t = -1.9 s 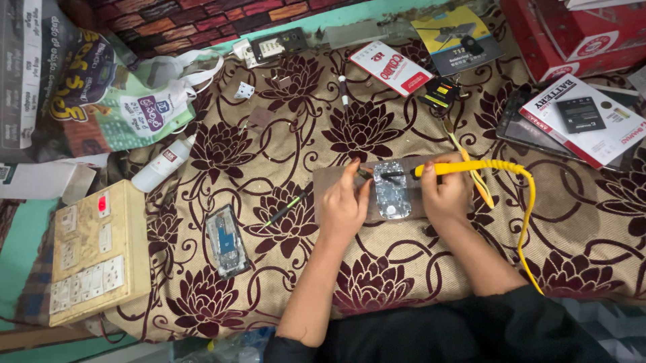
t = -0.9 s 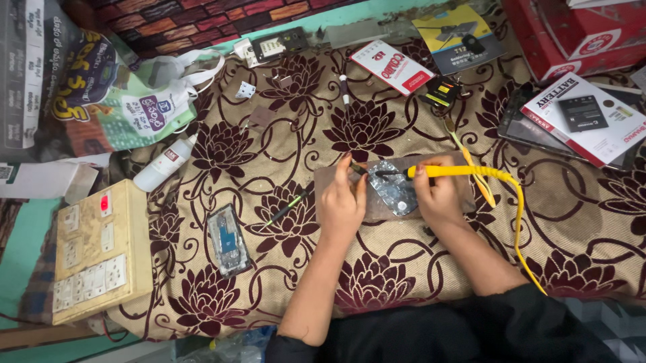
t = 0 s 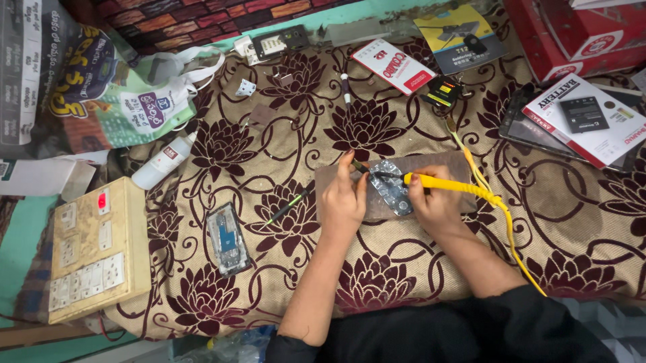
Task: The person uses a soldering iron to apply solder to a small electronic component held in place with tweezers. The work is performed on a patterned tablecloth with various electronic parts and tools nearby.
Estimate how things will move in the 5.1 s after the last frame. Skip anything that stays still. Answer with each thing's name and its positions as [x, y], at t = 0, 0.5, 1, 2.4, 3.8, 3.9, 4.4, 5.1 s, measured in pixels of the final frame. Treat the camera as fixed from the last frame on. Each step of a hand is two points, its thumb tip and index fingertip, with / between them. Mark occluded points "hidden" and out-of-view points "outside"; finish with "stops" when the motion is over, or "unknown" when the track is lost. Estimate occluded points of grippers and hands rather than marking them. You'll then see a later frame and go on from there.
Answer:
yellow soldering iron: [432, 182] [433, 178] [446, 160] [442, 162] [438, 161] [438, 162] [439, 160] [446, 156]
right hand: [413, 177]/[422, 174] [413, 174]/[421, 172] [428, 156]/[431, 159] [423, 160]/[430, 160] [421, 161]/[425, 160] [420, 161]/[425, 160] [419, 158]/[426, 159] [429, 153]/[434, 156]

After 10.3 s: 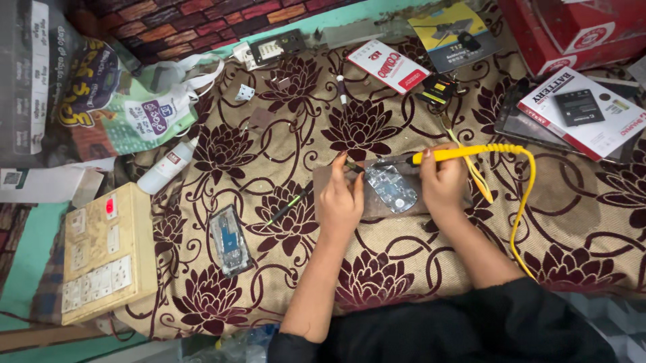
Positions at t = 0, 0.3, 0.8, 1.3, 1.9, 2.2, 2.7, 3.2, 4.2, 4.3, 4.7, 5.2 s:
yellow soldering iron: [443, 154] [441, 155] [426, 178] [444, 151] [441, 157] [433, 170] [432, 173] [437, 167] [442, 159] [447, 158] [436, 165] [434, 170]
right hand: [427, 150]/[430, 156] [426, 150]/[431, 154] [407, 175]/[413, 172] [427, 149]/[430, 153] [424, 155]/[429, 157] [414, 167]/[420, 167] [415, 171]/[419, 171] [420, 165]/[425, 164] [425, 155]/[428, 158] [432, 154]/[435, 156] [420, 162]/[424, 161] [416, 167]/[421, 167]

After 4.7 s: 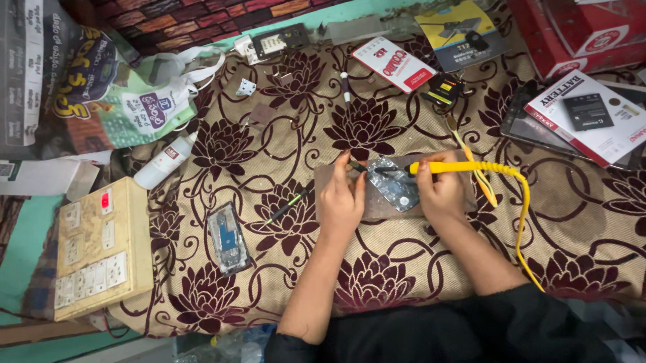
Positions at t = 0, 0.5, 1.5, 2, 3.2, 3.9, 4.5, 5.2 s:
yellow soldering iron: [440, 166] [438, 172] [435, 175] [431, 184] [442, 171] [449, 168] [434, 186] [460, 157]
right hand: [423, 163]/[427, 163] [419, 168]/[425, 168] [418, 170]/[423, 170] [411, 178]/[419, 174] [425, 168]/[434, 168] [437, 162]/[442, 165] [415, 179]/[424, 177] [445, 153]/[446, 154]

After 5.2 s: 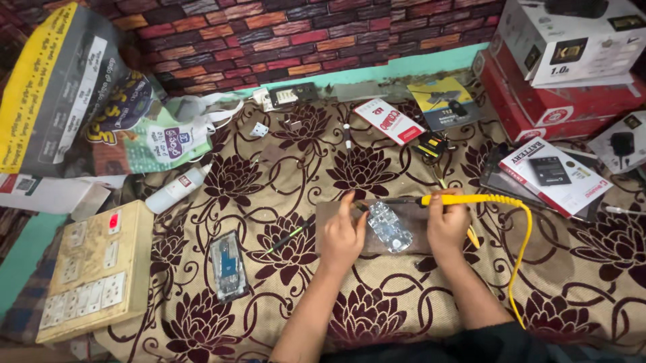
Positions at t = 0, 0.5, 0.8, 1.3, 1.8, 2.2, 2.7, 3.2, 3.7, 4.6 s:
yellow soldering iron: [449, 199] [445, 202] [437, 213] [443, 212] [438, 211] [436, 213] [441, 208] [445, 208] [437, 209] [436, 213]
right hand: [436, 194]/[437, 195] [429, 197]/[435, 201] [419, 208]/[425, 209] [428, 205]/[432, 205] [422, 204]/[429, 205] [422, 207]/[430, 208] [427, 203]/[433, 204] [432, 200]/[436, 202] [422, 203]/[428, 204] [421, 208]/[427, 208]

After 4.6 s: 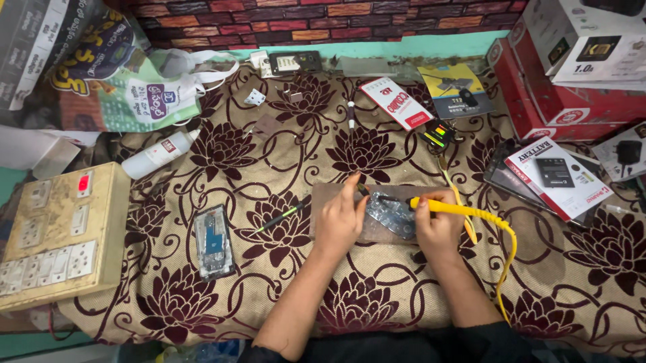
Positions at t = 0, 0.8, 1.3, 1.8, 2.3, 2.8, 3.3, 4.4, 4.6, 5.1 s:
yellow soldering iron: [437, 206] [448, 198] [442, 199] [441, 201] [415, 170] [442, 179] [440, 184] [438, 187] [436, 188] [449, 184]
right hand: [422, 199]/[427, 199] [435, 190]/[438, 193] [429, 193]/[432, 195] [426, 194]/[432, 196] [399, 174]/[412, 175] [429, 174]/[430, 180] [427, 181]/[427, 183] [425, 182]/[426, 184] [422, 183]/[426, 186] [438, 179]/[435, 182]

